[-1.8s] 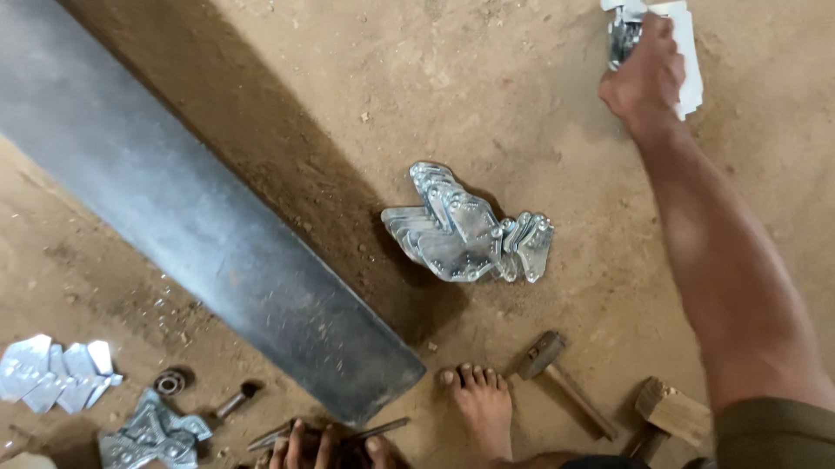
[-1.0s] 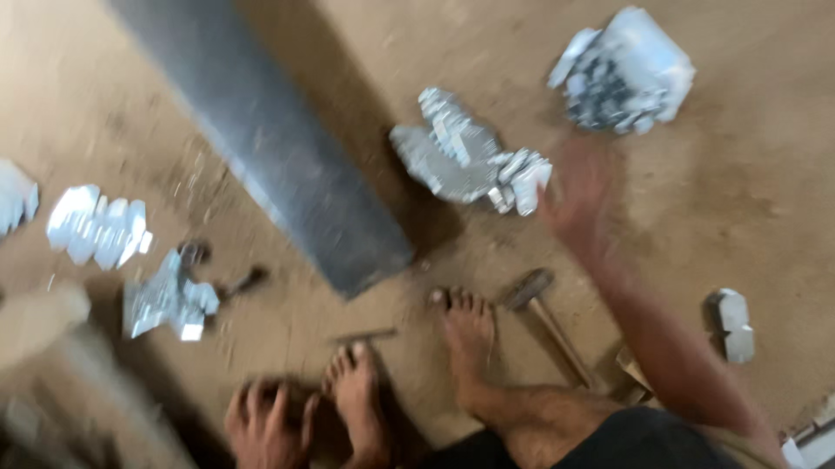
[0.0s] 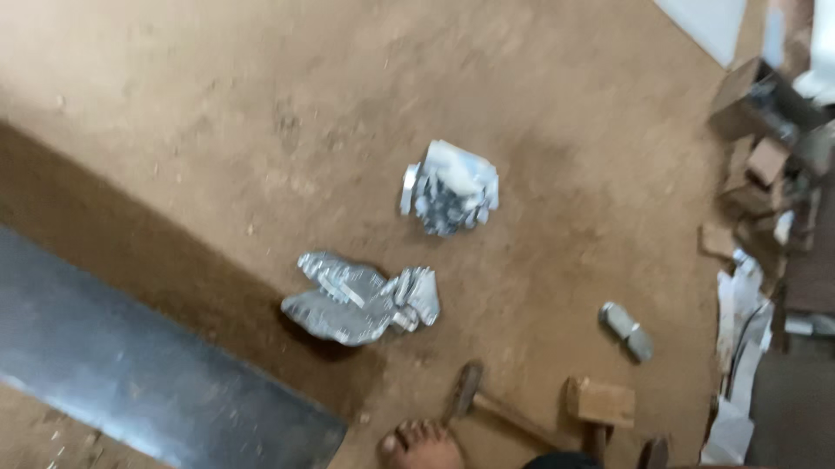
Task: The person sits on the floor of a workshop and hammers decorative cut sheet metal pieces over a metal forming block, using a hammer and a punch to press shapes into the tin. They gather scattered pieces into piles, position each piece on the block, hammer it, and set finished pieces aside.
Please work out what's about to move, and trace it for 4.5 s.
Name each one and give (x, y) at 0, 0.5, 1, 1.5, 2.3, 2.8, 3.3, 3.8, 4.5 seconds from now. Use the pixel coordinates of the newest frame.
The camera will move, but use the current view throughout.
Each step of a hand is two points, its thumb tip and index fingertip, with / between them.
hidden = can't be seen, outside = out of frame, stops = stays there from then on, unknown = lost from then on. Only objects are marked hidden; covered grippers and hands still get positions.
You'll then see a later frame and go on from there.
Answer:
stack of large cut sheet metal plates with lobed tabs: (451, 188) (451, 188) (451, 188) (447, 188) (448, 174) (445, 160) (381, 200) (374, 201) (373, 208)
left hand: (381, 428)/(399, 410) outside outside outside outside outside outside outside outside
right hand: (416, 422)/(414, 406) outside/(419, 454) (450, 397)/(447, 376) (446, 222)/(447, 176) (434, 204)/(426, 166) (439, 156)/(444, 138) (391, 189)/(387, 170) (378, 192)/(401, 161) (386, 208)/(389, 185)

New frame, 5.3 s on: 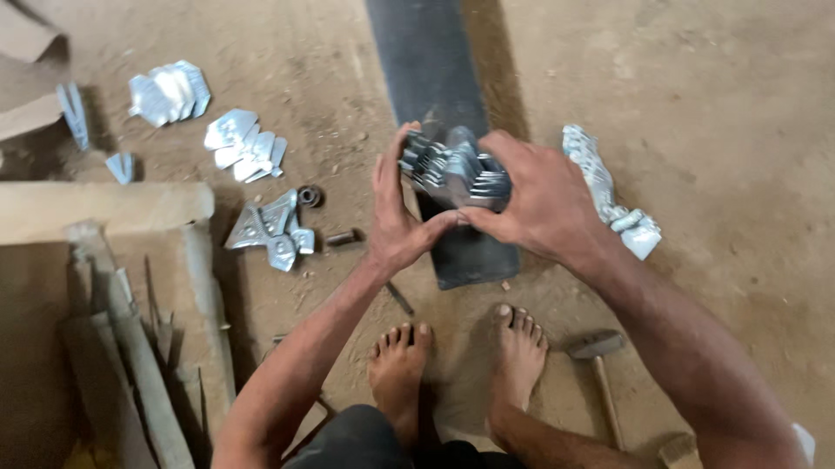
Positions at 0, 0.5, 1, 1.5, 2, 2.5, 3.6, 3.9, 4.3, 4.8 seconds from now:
stack of large cut sheet metal plates with lobed tabs: (454, 169) (475, 212) (475, 218) (479, 217) (479, 207) (485, 181) (475, 162) (493, 154) (458, 164) (428, 163)
left hand: (475, 218)/(410, 121) (468, 240)/(423, 159) (464, 244)/(415, 162) (461, 245)/(419, 161) (464, 226)/(430, 176) (463, 202)/(425, 150) (467, 192)/(432, 152) (445, 197)/(398, 139) (446, 179)/(438, 173) (418, 178)/(405, 164)
right hand: (468, 215)/(487, 148) (507, 292)/(552, 168) (489, 254)/(527, 208) (481, 257)/(536, 209) (489, 237)/(530, 219) (492, 200)/(520, 182) (490, 191)/(499, 155) (511, 165)/(520, 139) (477, 173)/(486, 163) (597, 381)/(628, 371)

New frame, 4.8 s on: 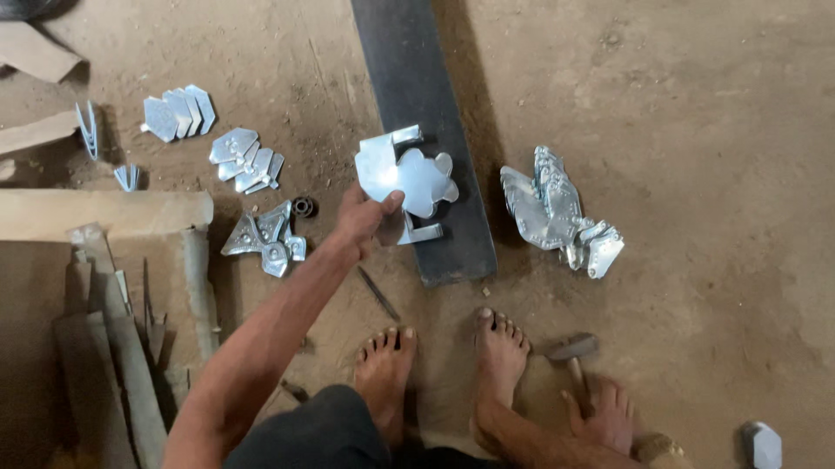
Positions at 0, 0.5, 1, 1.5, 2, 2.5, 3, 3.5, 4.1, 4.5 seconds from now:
stack of large cut sheet metal plates with lobed tabs: (407, 182) (410, 178) (416, 167) (418, 167) (416, 165) (414, 166) (412, 175) (411, 170) stops
steel hammer with wooden handle: (577, 371) (609, 305) (480, 213) (522, 170) (601, 123) (768, 256) (770, 273) (661, 221) (704, 85) (589, 72)
left hand: (398, 195)/(387, 184) (401, 189)/(392, 179) (413, 177)/(399, 168) (411, 177)/(395, 167) (406, 176)/(390, 171) (405, 179)/(388, 167) (403, 190)/(383, 170) (409, 184)/(387, 168) (415, 182)/(377, 167) (416, 184)/(385, 165)
right hand: (570, 389)/(598, 378) (598, 349)/(596, 357) (523, 237)/(530, 237) (570, 240)/(567, 229) (608, 248)/(593, 228) (665, 280)/(643, 257) (642, 238)/(617, 237) (564, 249)/(565, 235) (644, 183)/(636, 180) (590, 191)/(589, 178)

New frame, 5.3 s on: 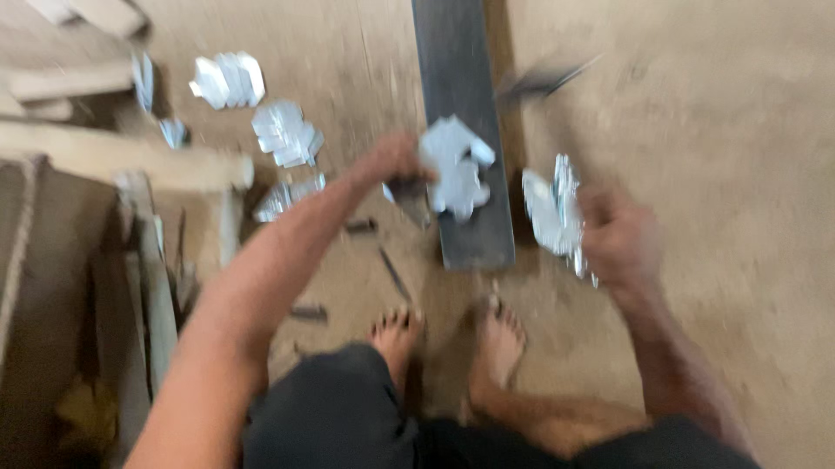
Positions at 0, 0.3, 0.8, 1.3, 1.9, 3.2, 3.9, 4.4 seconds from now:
steel hammer with wooden handle: (558, 117) (523, 144) (655, 134) (497, 164) (692, 201) (508, 159) (532, 180) (614, 148)
right hand: (573, 213)/(573, 208) (567, 198)/(562, 200) (560, 192)/(567, 198) (544, 213)/(549, 207) (579, 215)/(583, 228) (548, 229)/(563, 233) (561, 236)/(571, 246) (603, 255)/(594, 259)

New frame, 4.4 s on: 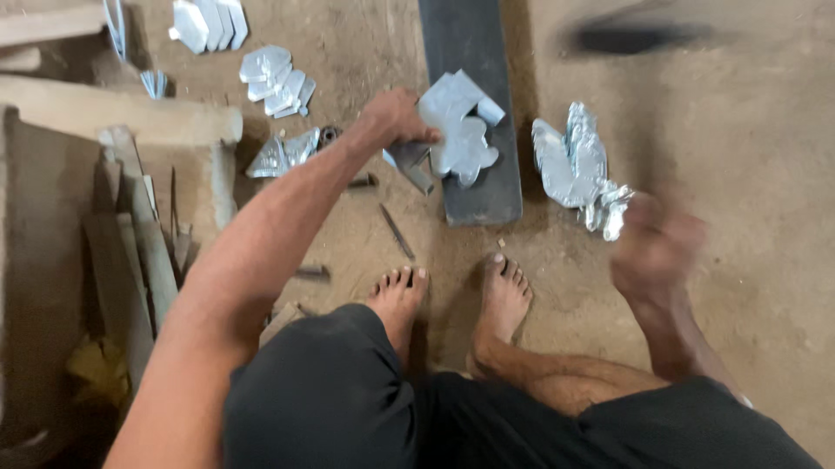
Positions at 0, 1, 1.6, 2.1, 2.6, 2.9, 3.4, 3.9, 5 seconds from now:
stack of large cut sheet metal plates with lobed tabs: (451, 130) (449, 130) (450, 130) (453, 129) (454, 132) (476, 130) stops
steel hammer with wooden handle: (639, 89) (567, 143) (705, 263) (552, 167) (594, 187) (578, 194) (532, 179) (594, 148) (617, 209)
left hand: (442, 141)/(415, 109) (441, 138)/(413, 112) (441, 141)/(409, 118) (438, 136)/(407, 109) (445, 138)/(410, 124) (473, 140)/(431, 129) (472, 126)/(448, 111) (474, 123)/(449, 105) (477, 115)/(462, 103)
right hand: (620, 209)/(609, 214) (586, 234)/(600, 245) (598, 252)/(605, 248) (581, 253)/(587, 237) (577, 250)/(592, 248) (583, 248)/(589, 249) (572, 223)/(579, 231) (604, 224)/(603, 240) (554, 208)/(566, 222)

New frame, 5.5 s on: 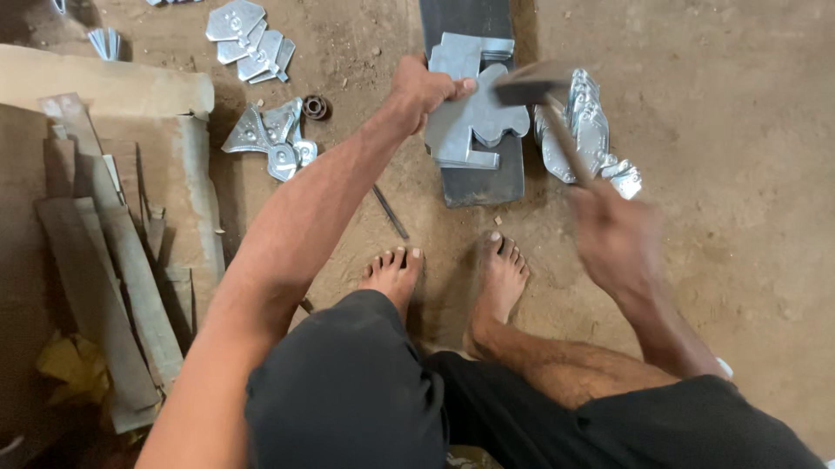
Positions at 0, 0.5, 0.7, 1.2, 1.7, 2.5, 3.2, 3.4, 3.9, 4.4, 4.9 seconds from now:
stack of large cut sheet metal plates with lobed tabs: (474, 100) (475, 102) (472, 102) (473, 102) (471, 102) (470, 101) (469, 108) (468, 110) (472, 114) (470, 121) (526, 115)
steel hammer with wooden handle: (551, 120) (683, 234) (589, 124) (553, 161) (551, 169) (616, 220) (564, 276) stops
left hand: (473, 83)/(456, 70) (472, 86)/(455, 72) (470, 83)/(451, 71) (470, 86)/(453, 73) (470, 85)/(454, 72) (466, 88)/(447, 75) (443, 88)/(416, 68) (347, 100)/(344, 86) (323, 184)/(326, 162) (312, 140)/(319, 111) (311, 137)/(320, 116)
right hand: (576, 202)/(576, 209) (562, 214)/(561, 200) (582, 210)/(584, 207) (550, 199)/(564, 209) (553, 226)/(564, 229) (597, 250)/(602, 235) (587, 180)/(587, 172) (512, 109)/(512, 96) (534, 276)/(537, 264) (506, 127)/(505, 127) (563, 128)/(560, 121)

